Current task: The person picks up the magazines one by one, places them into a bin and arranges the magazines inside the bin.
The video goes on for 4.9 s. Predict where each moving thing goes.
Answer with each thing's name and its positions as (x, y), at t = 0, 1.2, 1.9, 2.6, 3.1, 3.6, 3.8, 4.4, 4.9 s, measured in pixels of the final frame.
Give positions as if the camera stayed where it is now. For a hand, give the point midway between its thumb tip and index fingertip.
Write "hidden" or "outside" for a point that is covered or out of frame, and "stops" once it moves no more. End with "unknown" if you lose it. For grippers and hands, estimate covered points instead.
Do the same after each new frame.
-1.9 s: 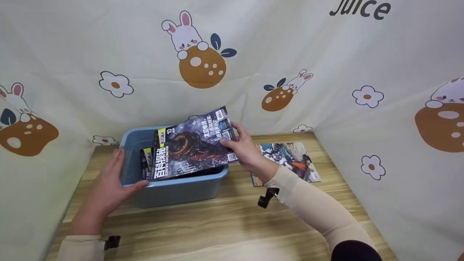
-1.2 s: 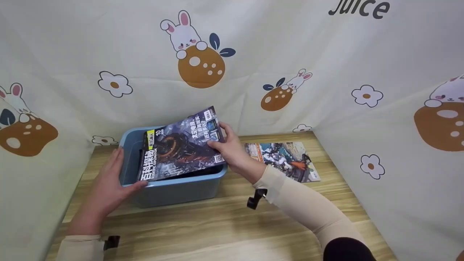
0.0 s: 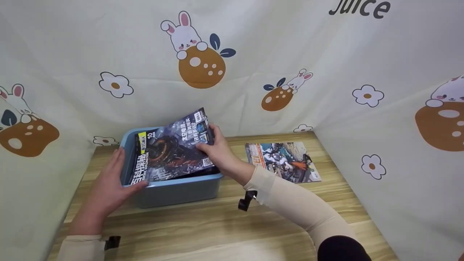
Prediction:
dark blue sci-fi magazine with yellow label: (172, 149) (178, 159) stops
right hand: (197, 136) (245, 139) (290, 151) (301, 157) (301, 160) (298, 164) (300, 165) (301, 163) (300, 160)

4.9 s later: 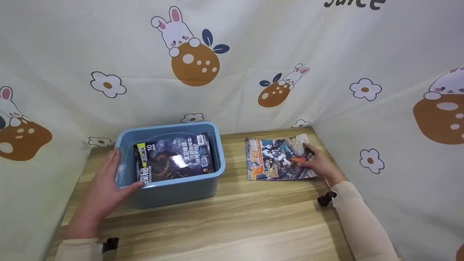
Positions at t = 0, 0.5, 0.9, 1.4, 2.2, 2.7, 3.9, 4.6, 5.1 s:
colorful magazine with orange title: (281, 157) (280, 156) (277, 152) (273, 147) (267, 139) (265, 135) (233, 132) (219, 133) (209, 135)
right hand: (298, 156) (299, 154) (298, 151) (295, 146) (291, 137) (290, 133) (260, 127) (246, 127) (238, 128)

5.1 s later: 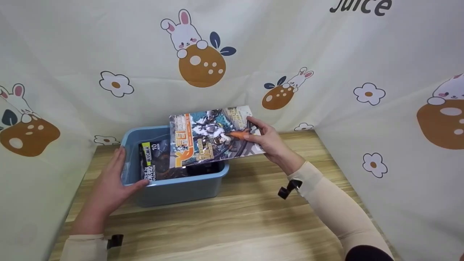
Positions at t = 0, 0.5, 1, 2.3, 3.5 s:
colorful magazine with orange title: (214, 136) (203, 139) (191, 143) (174, 146) (182, 159)
right hand: (242, 129) (230, 131) (219, 135) (201, 136) (203, 134)

